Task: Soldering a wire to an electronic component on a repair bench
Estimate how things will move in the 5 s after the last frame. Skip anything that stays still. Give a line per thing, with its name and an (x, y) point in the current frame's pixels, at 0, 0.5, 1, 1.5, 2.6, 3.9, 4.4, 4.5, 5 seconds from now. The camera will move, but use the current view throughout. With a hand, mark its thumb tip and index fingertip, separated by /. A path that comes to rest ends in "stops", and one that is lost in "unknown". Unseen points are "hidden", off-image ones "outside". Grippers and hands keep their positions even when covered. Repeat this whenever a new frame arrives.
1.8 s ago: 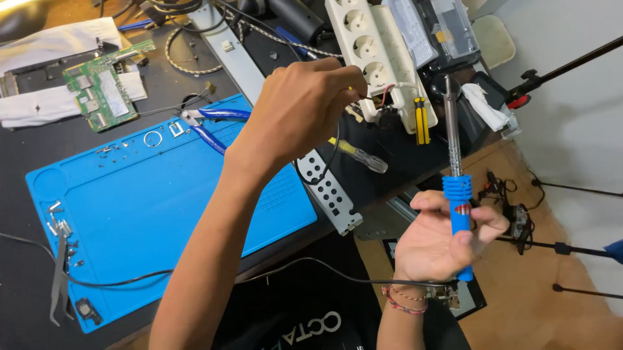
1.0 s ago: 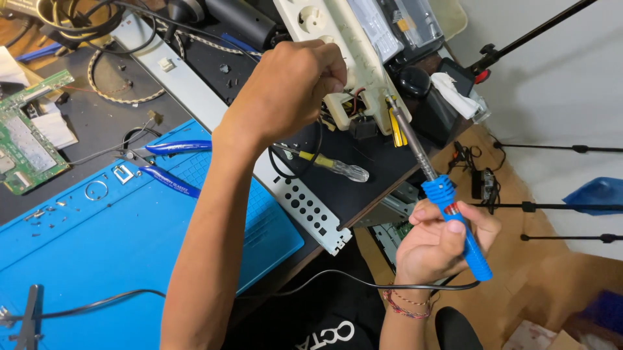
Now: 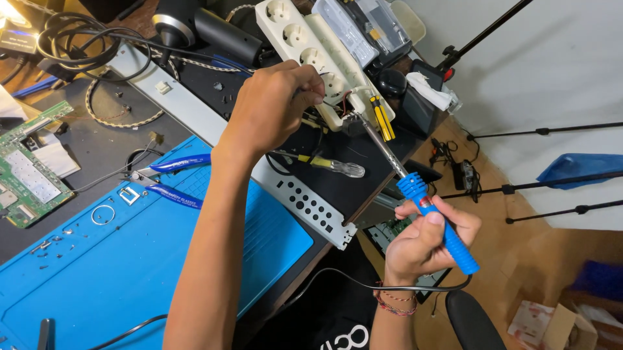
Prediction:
blue-handled soldering iron: (409, 181) (416, 179) (420, 112) (396, 68) (125, 333) (244, 266) (278, 269) (273, 275) (257, 299)
white power strip with black switch: (309, 54) (309, 54) (309, 54) (311, 57) (22, 297) (53, 281) stops
black cable with blue and brown wire ends: (311, 84) (314, 81) (307, 70) (300, 76) outside (60, 318) (43, 317) (53, 314) (52, 318)
left hand: (310, 94)/(316, 97) (313, 94)/(321, 96) (320, 76)/(303, 84) (320, 75)/(298, 88) (65, 326)/outside (102, 312)/(104, 315) (82, 309)/(86, 315) (88, 310)/(91, 310) (85, 311)/(89, 317)
right hand: (438, 214)/(434, 207) (443, 210)/(442, 202) (384, 156)/(394, 153) (343, 120)/(372, 110) outside (276, 293)/(266, 263) (320, 277)/(302, 271) (315, 286)/(300, 278) (285, 317)/(287, 293)

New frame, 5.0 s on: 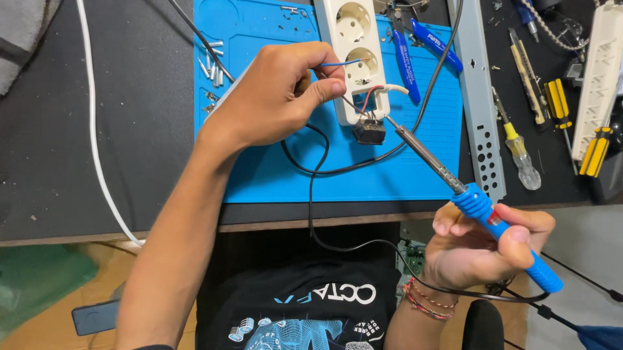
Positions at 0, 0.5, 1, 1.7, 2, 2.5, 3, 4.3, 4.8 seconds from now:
blue-handled soldering iron: (467, 196) (461, 210) (452, 209) (448, 211) (441, 213) (441, 213) (437, 214) stops
black cable with blue and brown wire ends: (319, 66) (324, 70) (331, 72) (348, 63) (370, 48) (354, 55) stops
left hand: (343, 84)/(337, 92) (344, 85)/(338, 93) (355, 86)/(345, 90) (374, 78)/(350, 83) (384, 71)/(363, 70) (378, 77)/(358, 78) stops
right hand: (521, 228)/(497, 214) (498, 252)/(509, 240) (486, 247)/(495, 236) (478, 252)/(489, 238) (469, 250)/(480, 243) (467, 250)/(481, 245) (462, 250)/(475, 244) stops

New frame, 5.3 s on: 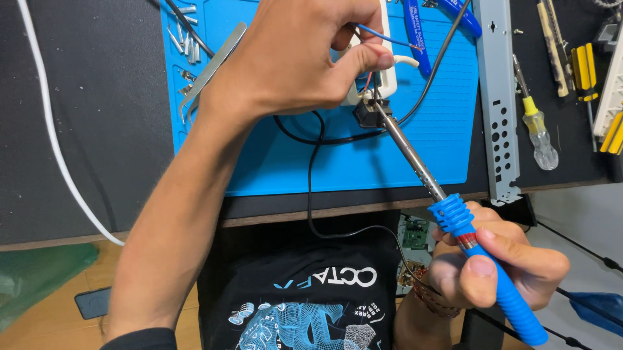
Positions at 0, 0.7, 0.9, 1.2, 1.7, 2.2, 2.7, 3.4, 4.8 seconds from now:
blue-handled soldering iron: (448, 207) (449, 208) (449, 208) (449, 207) (449, 207) (449, 207) (448, 206) (451, 204) (461, 201)
black cable with blue and brown wire ends: (356, 25) (358, 25) (358, 25) (358, 26) (361, 28) (364, 30) (367, 31) (368, 32) (362, 27)
right hand: (483, 247)/(494, 242) (482, 247)/(495, 244) (484, 247)/(495, 245) (483, 249)/(496, 241) (483, 249)/(496, 241) (481, 249)/(495, 241) (480, 248)/(496, 241) (486, 247)/(501, 238) (506, 239)/(506, 226)

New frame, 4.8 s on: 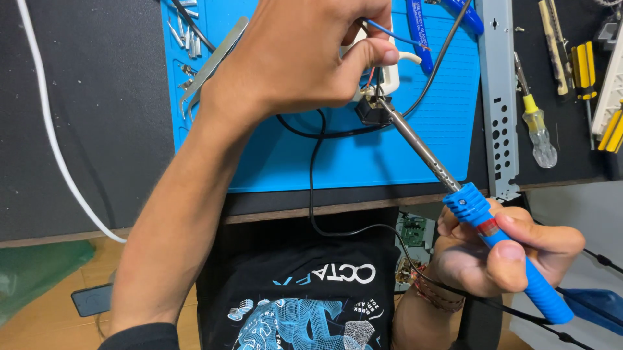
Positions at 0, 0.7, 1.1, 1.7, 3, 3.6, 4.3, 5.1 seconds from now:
left hand: (384, 47)/(365, 45) (382, 46)/(366, 44) (381, 48)/(365, 45) (384, 50)/(369, 43) (379, 49)/(370, 41) (385, 49)/(373, 41) stops

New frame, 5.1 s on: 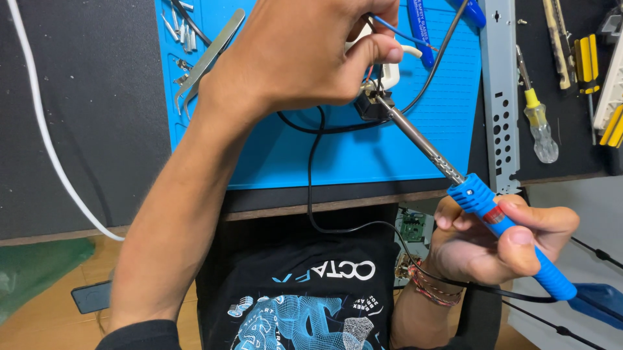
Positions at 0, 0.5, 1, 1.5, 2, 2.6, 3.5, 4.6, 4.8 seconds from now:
blue-handled soldering iron: (468, 189) (474, 188) (472, 187) (471, 186) (472, 187) (473, 184) (470, 179) (493, 148) (498, 137)
right hand: (516, 225)/(506, 213) (525, 227)/(513, 212) (522, 226)/(513, 212) (520, 224)/(512, 210) (521, 223)/(513, 211) (529, 221)/(511, 206) (532, 212)/(506, 199) (556, 167)/(522, 154) (568, 155)/(528, 148)

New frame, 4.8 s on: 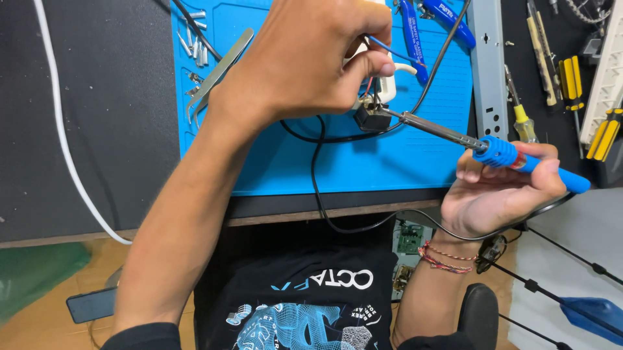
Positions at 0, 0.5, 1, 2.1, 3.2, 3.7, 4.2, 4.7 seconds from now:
black cable with blue and brown wire ends: (369, 38) (369, 37) (370, 37) (369, 35) (359, 27) stops
left hand: (391, 58)/(375, 52) (388, 55)/(368, 56) (392, 56)/(370, 55) (392, 56)/(372, 54) (377, 53)/(359, 58) (376, 55)/(368, 52) (379, 54)/(364, 52) (382, 57)/(359, 60)
right hand: (551, 165)/(516, 158) (539, 158)/(508, 148) (543, 157)/(504, 146) (553, 165)/(513, 149) (540, 158)/(505, 148) (541, 158)/(504, 146) (543, 160)/(503, 149) (542, 162)/(509, 148)

